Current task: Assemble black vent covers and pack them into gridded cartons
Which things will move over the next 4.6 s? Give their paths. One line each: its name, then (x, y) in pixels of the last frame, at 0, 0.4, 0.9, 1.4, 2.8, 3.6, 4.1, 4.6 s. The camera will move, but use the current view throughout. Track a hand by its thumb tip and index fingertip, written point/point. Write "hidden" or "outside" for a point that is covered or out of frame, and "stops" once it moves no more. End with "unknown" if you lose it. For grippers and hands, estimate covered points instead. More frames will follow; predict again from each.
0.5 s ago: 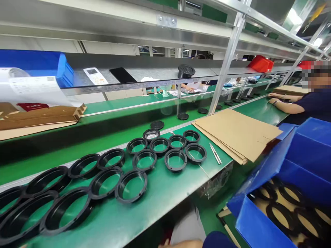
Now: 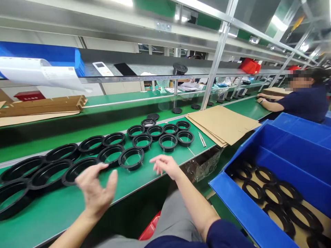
black round louvered vent cover: (153, 117) (153, 117) (153, 117) hidden (119, 179) (122, 180) (120, 180) (122, 189)
right hand: (155, 166)/(149, 167) (158, 156)/(158, 159) (155, 112)/(155, 114) unknown

